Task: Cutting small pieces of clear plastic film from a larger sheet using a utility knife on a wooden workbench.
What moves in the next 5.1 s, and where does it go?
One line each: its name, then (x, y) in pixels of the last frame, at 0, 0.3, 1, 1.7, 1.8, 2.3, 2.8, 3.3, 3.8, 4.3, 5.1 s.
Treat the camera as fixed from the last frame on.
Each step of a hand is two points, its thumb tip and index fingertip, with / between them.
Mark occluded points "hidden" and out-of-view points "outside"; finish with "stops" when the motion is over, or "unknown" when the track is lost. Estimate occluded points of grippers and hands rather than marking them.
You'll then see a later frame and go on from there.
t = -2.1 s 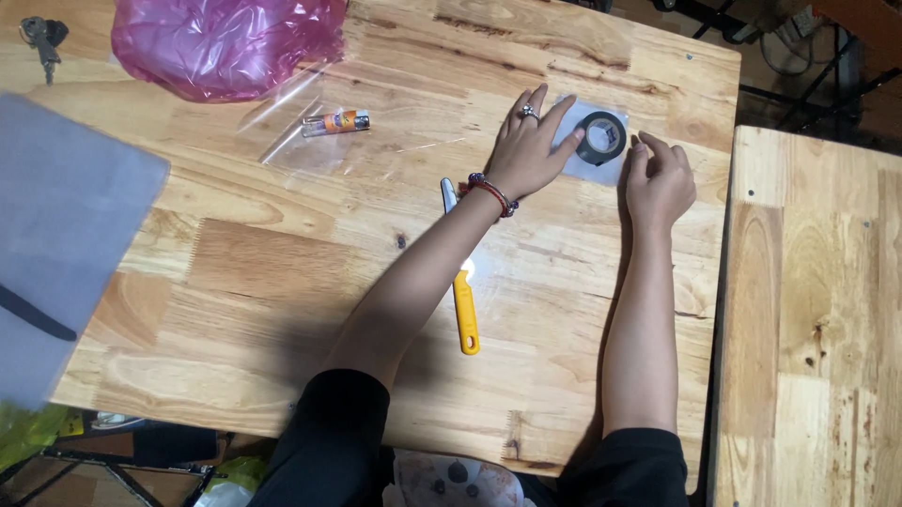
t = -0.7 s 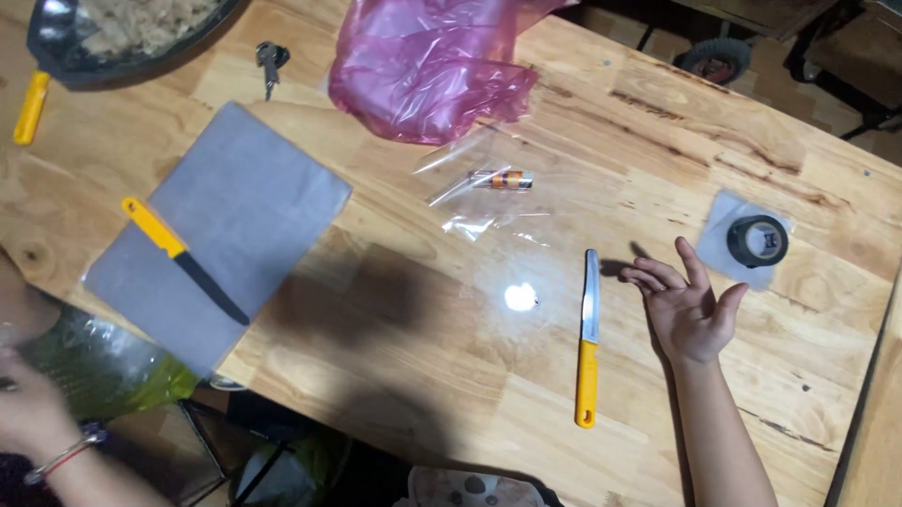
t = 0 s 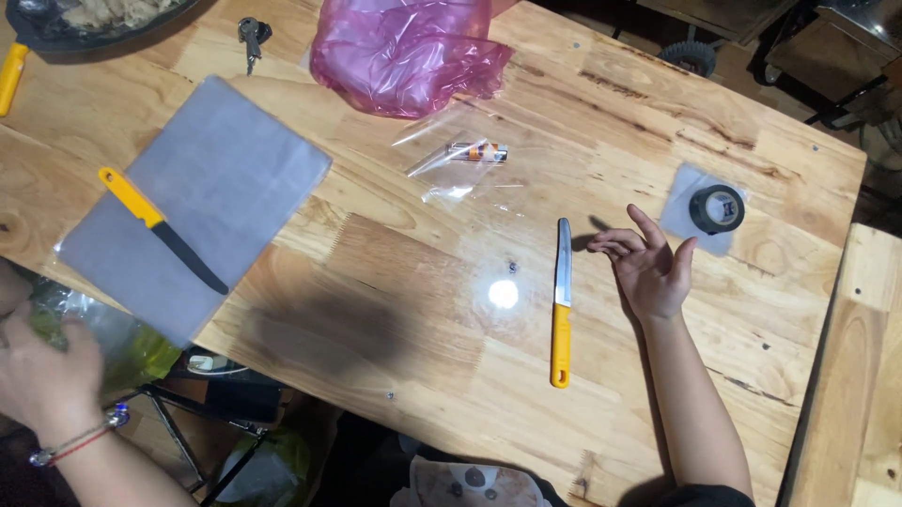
yellow-handled knife with shiny blade: (561, 303) (561, 303) (561, 303) (561, 303) (561, 303) (560, 304) (617, 274) stops
clear plastic film sheet: (462, 158) (462, 158) (461, 157) (465, 160) (466, 162) (469, 165) (467, 176) (516, 300) (515, 313) (519, 319) (510, 310)
left hand: (68, 321)/(29, 314) (360, 236)/(351, 218) (390, 120)/(417, 125) (443, 151)/(427, 181) (443, 151)/(427, 180) (449, 152)/(423, 177) (447, 167)/(433, 199) (516, 264)/(515, 242) (538, 317)/(557, 257) (506, 324)/(534, 307) (492, 318)/(505, 282)
right hand: (694, 239)/(632, 209) (692, 242)/(628, 206) (692, 244)/(626, 212) (692, 246)/(628, 217) (692, 247)/(628, 219) (527, 324)/(525, 299) (585, 298)/(594, 264) (545, 308)/(545, 307) (537, 325)/(542, 326) (534, 347)/(536, 332) (540, 311)/(549, 315)

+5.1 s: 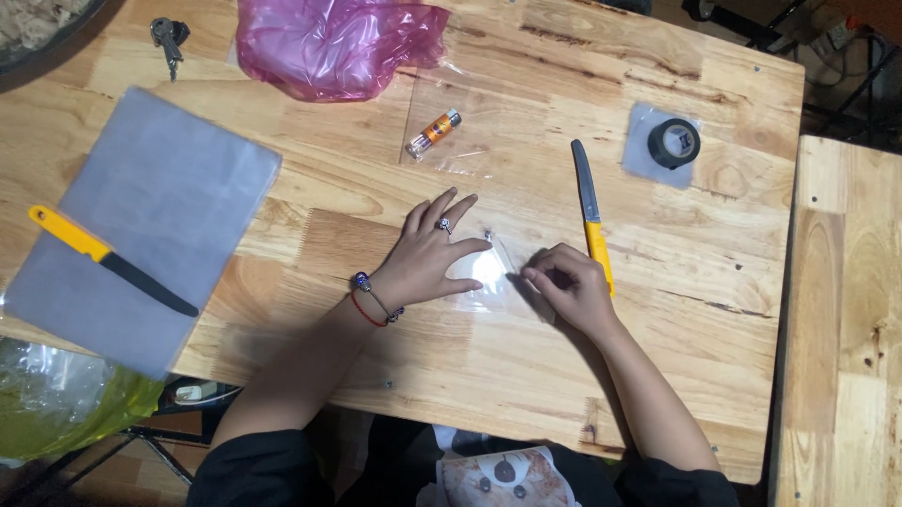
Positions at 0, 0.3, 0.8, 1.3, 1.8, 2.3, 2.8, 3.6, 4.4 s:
clear plastic film sheet: (493, 277) (489, 277) (486, 274) (482, 271) (482, 267) (481, 269) (484, 264) (485, 259) (484, 267)
left hand: (477, 287)/(483, 249) (482, 291)/(489, 242) (486, 297)/(494, 229) (458, 264)/(480, 203) (489, 295)/(499, 290) (483, 314)/(497, 286) (486, 322)/(499, 283) (489, 326)/(500, 282) (502, 296)/(501, 279)
right hand: (523, 271)/(532, 273) (527, 287)/(508, 275) (516, 295)/(498, 267) (504, 297)/(495, 254) (499, 303)/(493, 265) (511, 281)/(502, 263) (508, 282)/(506, 263) (510, 289)/(511, 256) (509, 308)/(513, 248)

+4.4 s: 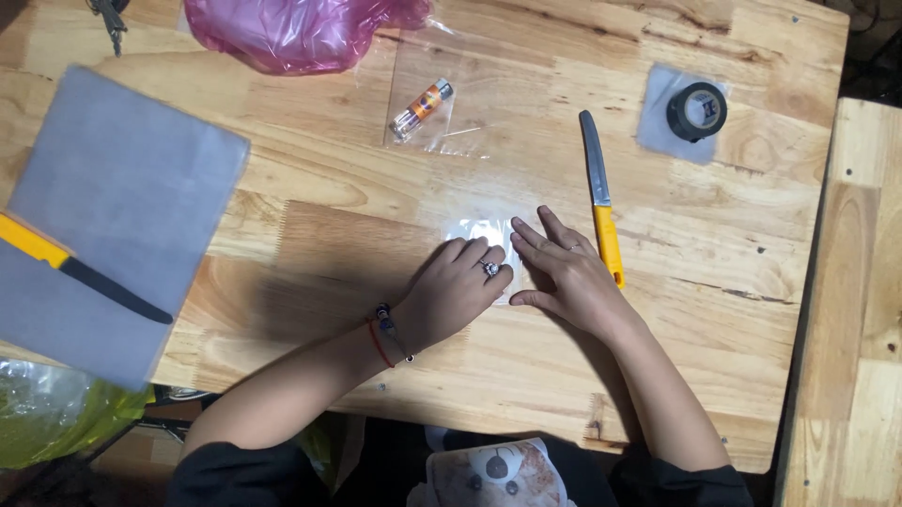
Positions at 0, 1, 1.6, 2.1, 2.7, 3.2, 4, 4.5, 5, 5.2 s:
yellow-handled knife with shiny blade: (602, 203) (602, 203) (594, 279) (571, 369) (542, 330) (527, 299) (538, 302) (529, 298) (524, 282) (527, 276)
clear plastic film sheet: (482, 259) (488, 260) (489, 253) (491, 237) stops
left hand: (502, 290)/(501, 273) (509, 295)/(518, 263) (505, 293)/(518, 257) (508, 274)/(519, 237) stops
right hand: (509, 304)/(513, 237) (516, 306)/(524, 218) (592, 338)/(605, 293) (585, 417)/(583, 389) (555, 374)/(551, 347) (539, 346)/(530, 308) (555, 344)/(541, 313) (547, 340)/(533, 311) (538, 326)/(526, 299) (537, 323)/(527, 294)

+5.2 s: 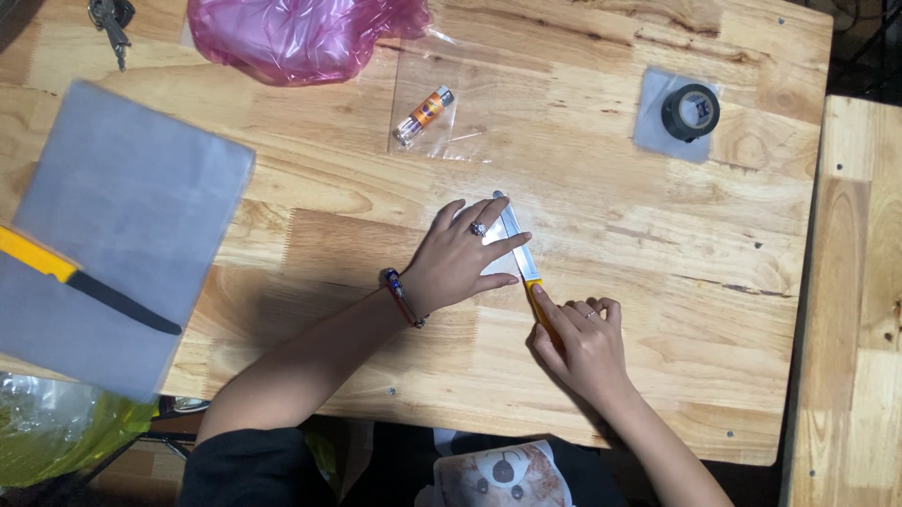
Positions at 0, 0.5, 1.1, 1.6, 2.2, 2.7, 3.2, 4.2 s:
yellow-handled knife with shiny blade: (531, 277) (535, 279) (532, 285) (529, 273) (526, 262) (569, 225) (565, 232) (565, 232)
left hand: (516, 280)/(521, 238) (515, 280)/(521, 239) (515, 279)/(522, 239) (514, 278)/(523, 237) (515, 277)/(522, 237) (514, 279)/(521, 236) (512, 271)/(504, 263) (44, 379)/(27, 366)
right hand: (544, 323)/(533, 294) (550, 324)/(538, 296) (548, 330)/(535, 302) (542, 319)/(532, 289) (540, 307)/(528, 276) (570, 274)/(569, 237) (517, 231)/(524, 202) (517, 218)/(526, 201)

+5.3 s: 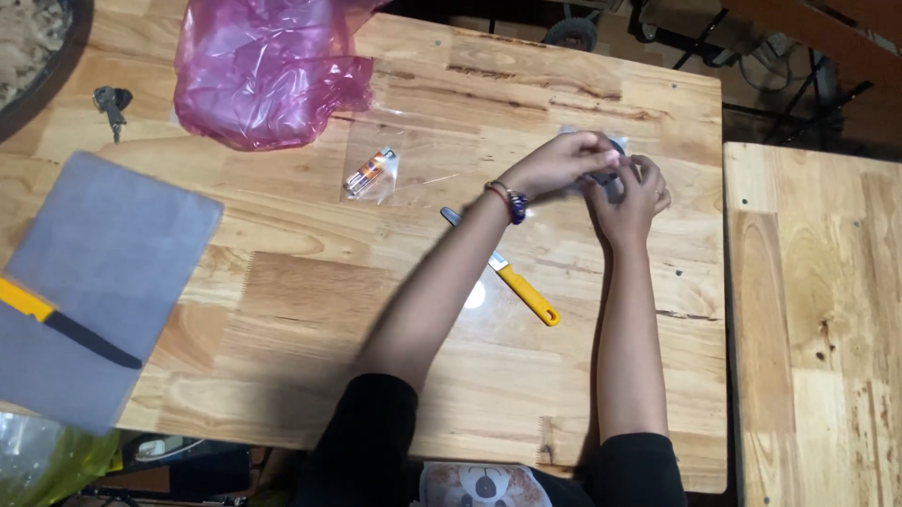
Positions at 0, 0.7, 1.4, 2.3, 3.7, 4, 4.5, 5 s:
roll of black tape: (606, 159) (655, 153) (604, 161) stops
clear plastic film sheet: (390, 159) (390, 159) (390, 159) (368, 194) (461, 341) (439, 299) (441, 294) (431, 298)
left hand: (609, 157)/(611, 158) (565, 163)/(559, 162) (516, 121)/(506, 112) (312, 137)/(316, 142) (423, 327)/(441, 298) (386, 273)/(393, 254) (397, 289)/(412, 257) (389, 281)/(375, 302)
right hand: (590, 181)/(607, 167) (635, 169)/(651, 163) (621, 169)/(625, 162) (385, 236)/(393, 201) (476, 300)/(433, 305) (477, 297)/(490, 287) (485, 279)/(502, 244) (463, 291)/(464, 274)

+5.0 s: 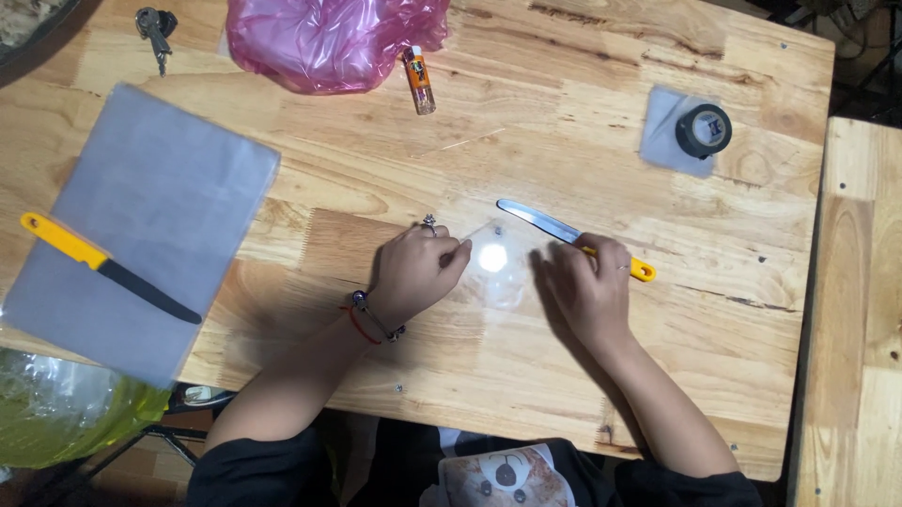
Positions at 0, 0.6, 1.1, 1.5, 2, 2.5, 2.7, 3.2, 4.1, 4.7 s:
yellow-handled knife with shiny blade: (578, 238) (600, 226) stops
clear plastic film sheet: (507, 270) (514, 283) (535, 275) (539, 271) (535, 267) (517, 259) (502, 263) stops
left hand: (468, 249)/(450, 270) (460, 264)/(483, 205) (489, 289)/(531, 289) (477, 254)/(509, 242) (461, 255)/(488, 253) (487, 279)/(489, 228) (488, 282)/(488, 226) (476, 251)/(489, 210) (473, 270)/(475, 237) (463, 256)/(461, 240)
right hand: (544, 265)/(551, 248) (551, 286)/(610, 251) (581, 267)/(604, 244) (591, 264)/(611, 209) (596, 262)/(620, 204) (571, 270)/(581, 244) (530, 302)/(529, 284) (476, 330)/(468, 304) (494, 325)/(490, 323) (497, 325)/(492, 323)

